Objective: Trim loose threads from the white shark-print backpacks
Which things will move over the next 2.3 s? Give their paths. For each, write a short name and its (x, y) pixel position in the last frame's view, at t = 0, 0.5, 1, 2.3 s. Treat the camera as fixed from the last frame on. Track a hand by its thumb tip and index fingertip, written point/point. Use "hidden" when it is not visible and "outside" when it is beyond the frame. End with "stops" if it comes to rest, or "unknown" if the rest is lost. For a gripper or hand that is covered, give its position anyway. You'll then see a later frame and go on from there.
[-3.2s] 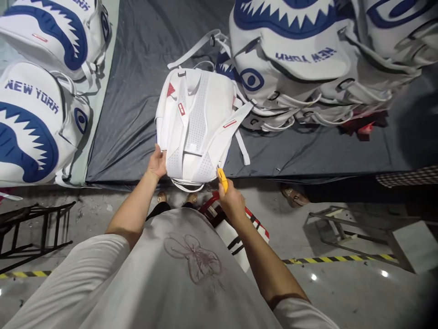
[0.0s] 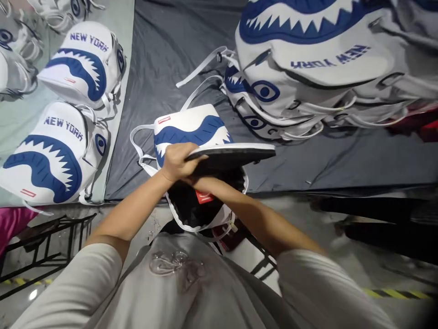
white shark-print backpack: (198, 164) (184, 163) (191, 162) (197, 163)
yellow thread snips: hidden hidden (198, 196) (217, 192)
left hand: (208, 157)/(202, 158) (194, 143)/(190, 148) (200, 139)/(197, 145) (204, 152)/(202, 154)

